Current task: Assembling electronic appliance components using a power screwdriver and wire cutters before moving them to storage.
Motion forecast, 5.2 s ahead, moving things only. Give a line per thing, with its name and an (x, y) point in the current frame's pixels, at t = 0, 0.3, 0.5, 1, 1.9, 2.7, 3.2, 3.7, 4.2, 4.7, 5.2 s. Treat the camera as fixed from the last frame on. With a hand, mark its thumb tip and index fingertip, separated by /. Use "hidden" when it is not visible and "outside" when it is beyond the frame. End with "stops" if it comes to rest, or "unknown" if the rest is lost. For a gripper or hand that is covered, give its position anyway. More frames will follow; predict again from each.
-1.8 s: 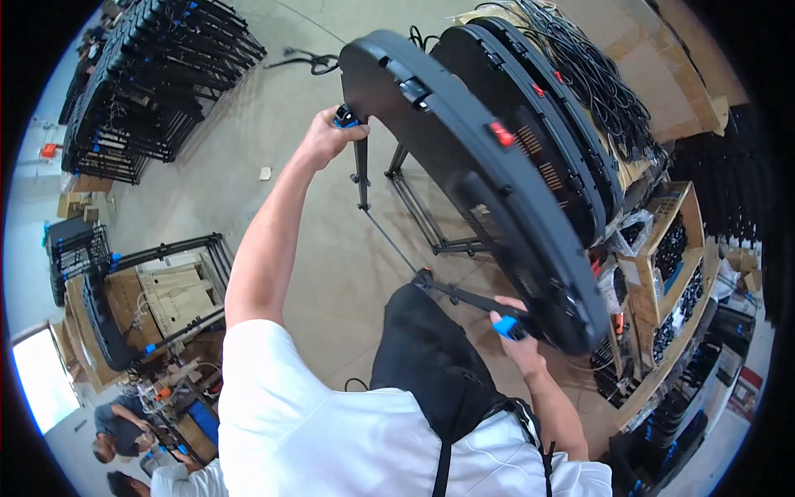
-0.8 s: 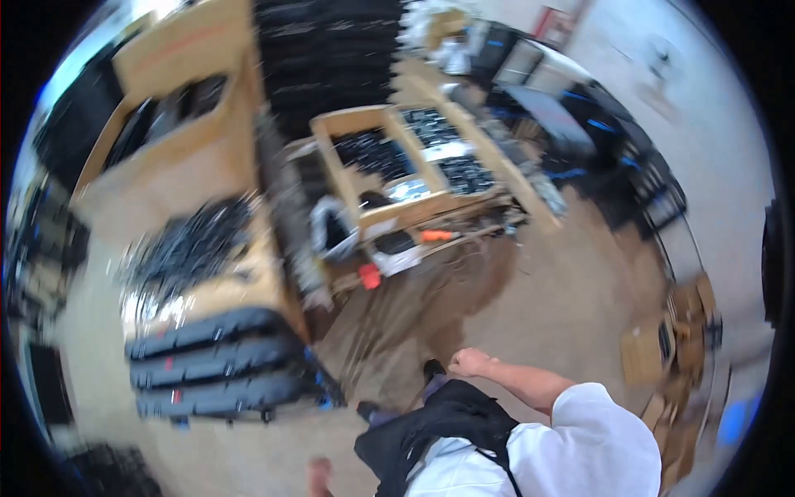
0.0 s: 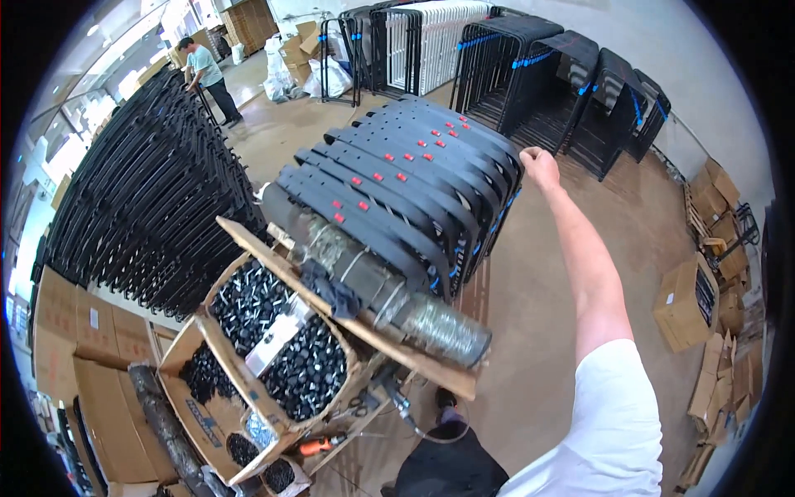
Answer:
black tubular frame with blue clips: (478, 128) (468, 117) (468, 110) (565, 177) (324, 282) (279, 397) (311, 386) (305, 393) stops
pneumatic drill with air hose: (393, 391) (393, 391) (393, 391) (393, 391) (393, 391) (393, 391) (391, 376) (419, 413) (479, 377) (475, 371) (470, 372)
left hand: outside outside outside (531, 304)/(525, 290) (299, 466)/(309, 462) outside outside (284, 412)/(289, 404) (474, 329)/(488, 328) (471, 331)/(479, 332) (473, 329)/(479, 329)
right hand: (522, 153)/(523, 152) (499, 133)/(501, 145) (504, 126)/(510, 142) (591, 197)/(586, 217) (572, 362)/(552, 369) (422, 368)/(420, 365) (391, 383)/(409, 369) (428, 424)/(434, 410) (475, 368)/(487, 366) (468, 367)/(481, 359) (470, 373)/(480, 377)

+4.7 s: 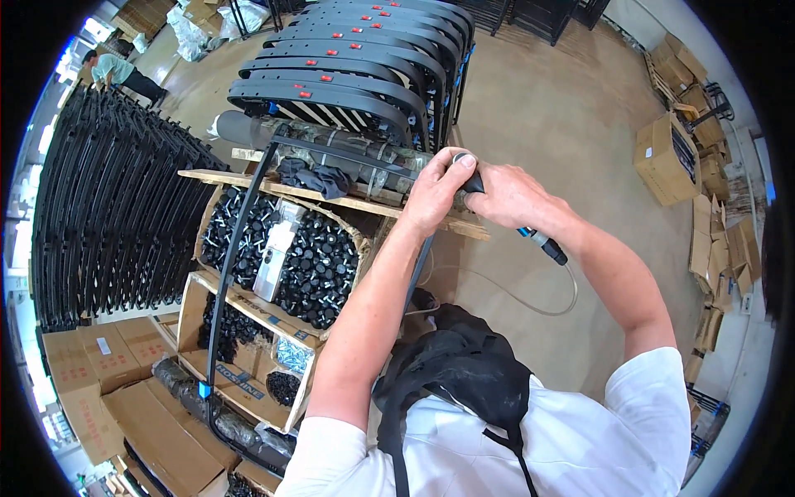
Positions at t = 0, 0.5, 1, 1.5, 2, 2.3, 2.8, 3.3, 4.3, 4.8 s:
pneumatic drill with air hose: (487, 196) (483, 198) (454, 164) (255, 112) (259, 111) (258, 113) (260, 116) (237, 123) (202, 282) (198, 283)
left hand: (470, 159)/(477, 162) (471, 158)/(476, 160) (445, 117)/(454, 121) (230, 96)/(243, 96) (233, 96)/(246, 96) (234, 99)/(247, 100) (238, 102)/(249, 101) (217, 110)/(227, 109) (172, 280)/(180, 273) (170, 276)/(177, 268)
right hand: (477, 200)/(486, 193) (481, 206)/(491, 209) (450, 173)/(463, 169) (247, 125)/(263, 120) (253, 122)/(265, 118) (256, 126)/(274, 122) (266, 127)/(274, 127) (241, 136)/(251, 131) (201, 296)/(215, 280) (206, 288)/(207, 286)

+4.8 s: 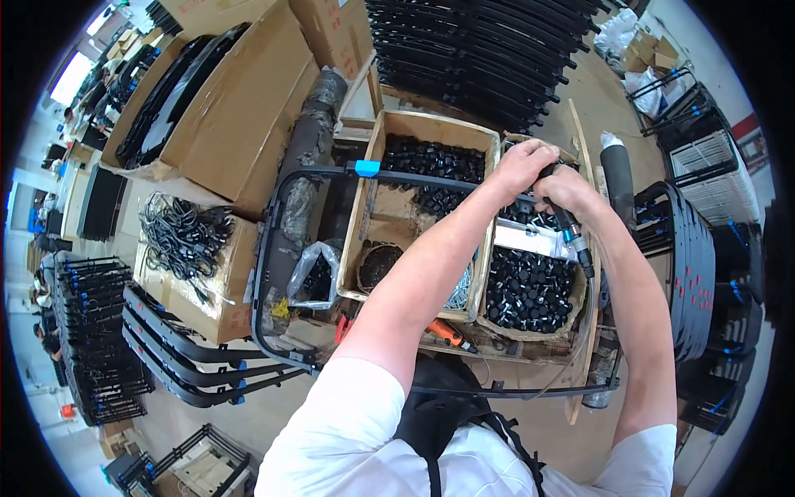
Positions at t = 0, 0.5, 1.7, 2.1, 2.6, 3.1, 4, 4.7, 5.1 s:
pneumatic drill with air hose: (553, 193) (575, 195) (503, 436) (499, 431) (513, 429) (500, 442) (364, 250) (367, 244) (366, 240)
left hand: (555, 151)/(557, 157) (582, 147)/(585, 156) (521, 419)/(524, 413) (510, 413)/(514, 410) (523, 409)/(526, 404) (509, 430)/(505, 420) (362, 219)/(354, 232) (366, 215)/(352, 223) (366, 211)/(349, 215)
right hand: (539, 195)/(540, 196) (553, 192)/(561, 205) (493, 436)/(503, 432) (487, 429)/(503, 413) (498, 428)/(507, 426) (482, 444)/(495, 413) (370, 268)/(375, 235) (371, 265)/(380, 222) (371, 263)/(379, 220)

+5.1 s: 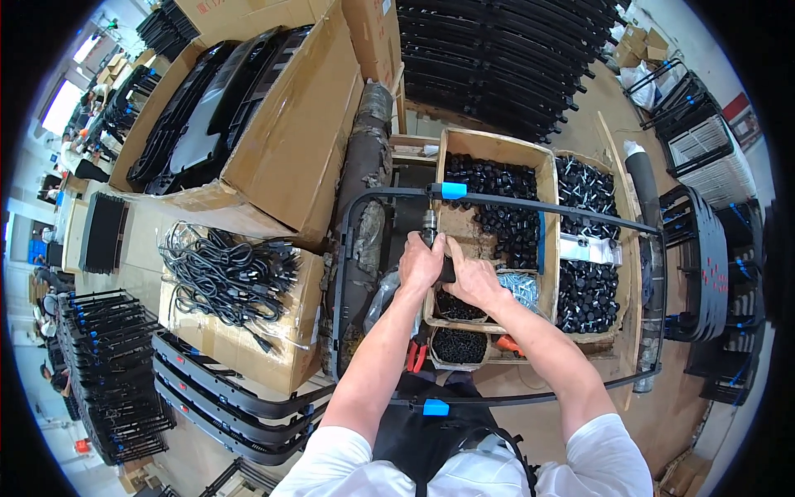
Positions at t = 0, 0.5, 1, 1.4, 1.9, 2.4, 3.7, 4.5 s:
pneumatic drill with air hose: (442, 265) (438, 268) (436, 272) (454, 274) (456, 269) (457, 263) (448, 296) (422, 444)
left hand: (442, 235)/(418, 239) (444, 240)/(413, 246) (440, 250)/(412, 252) (458, 251)/(433, 257) (461, 246)/(433, 249) (460, 242)/(434, 241) (460, 277)/(431, 276) (422, 426)/(416, 425)
right hand: (450, 287)/(455, 243) (450, 287)/(447, 261) (447, 296)/(446, 270) (462, 297)/(471, 268) (463, 292)/(470, 256) (463, 287)/(472, 245) (463, 322)/(463, 293) (429, 456)/(433, 433)

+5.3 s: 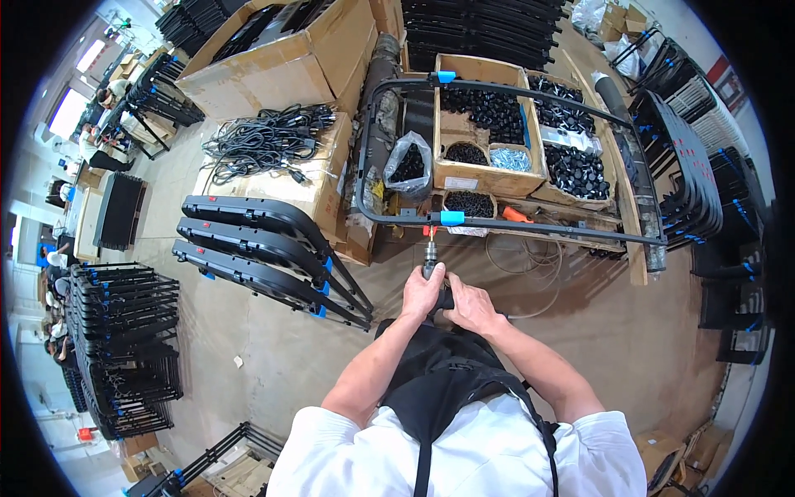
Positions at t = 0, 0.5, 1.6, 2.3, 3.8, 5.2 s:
pneumatic drill with air hose: (442, 296) (442, 289) (449, 305) (456, 293) (457, 309) (614, 221)
left hand: (441, 265)/(432, 278) (440, 259)/(429, 270) (450, 274)/(443, 286) (458, 266)/(448, 275) (459, 298)/(448, 303) (609, 118)/(604, 122)
right hand: (447, 313)/(453, 278) (447, 307)/(452, 271) (454, 320)/(456, 294) (462, 313)/(469, 275) (473, 329)/(468, 304) (585, 186)/(585, 186)

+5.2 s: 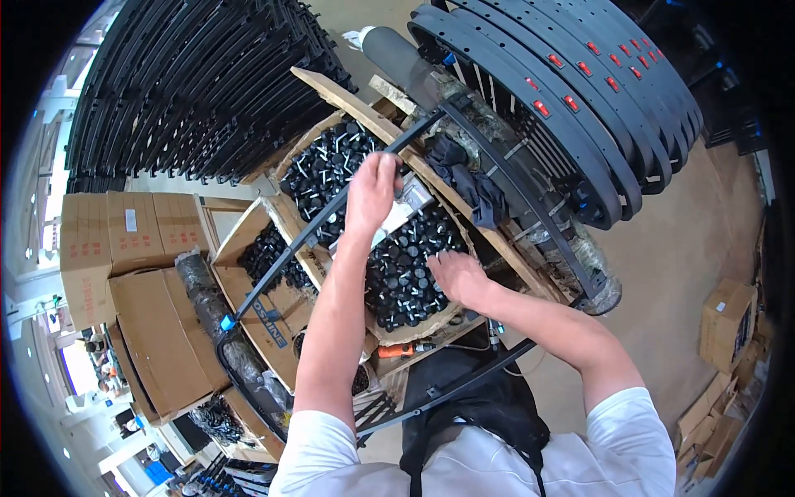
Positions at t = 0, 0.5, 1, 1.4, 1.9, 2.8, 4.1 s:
black threaded knob: (397, 178) (421, 104) (435, 112) (432, 107) (434, 110) (435, 107) hidden
black threaded knob: (437, 261) (495, 311) (569, 315) (597, 312) (589, 310) (595, 301) hidden
left hand: (392, 160)/(396, 164) (426, 100)/(424, 97) (430, 109)/(436, 96) (435, 105)/(438, 94) (426, 105)/(443, 95) (436, 105)/(442, 94) (452, 107)/(425, 72)
right hand: (439, 274)/(440, 269) (495, 321)/(497, 307) (564, 327)/(568, 309) (593, 323)/(600, 306) (588, 321)/(592, 305) (585, 299)/(604, 293) (586, 307)/(601, 306)

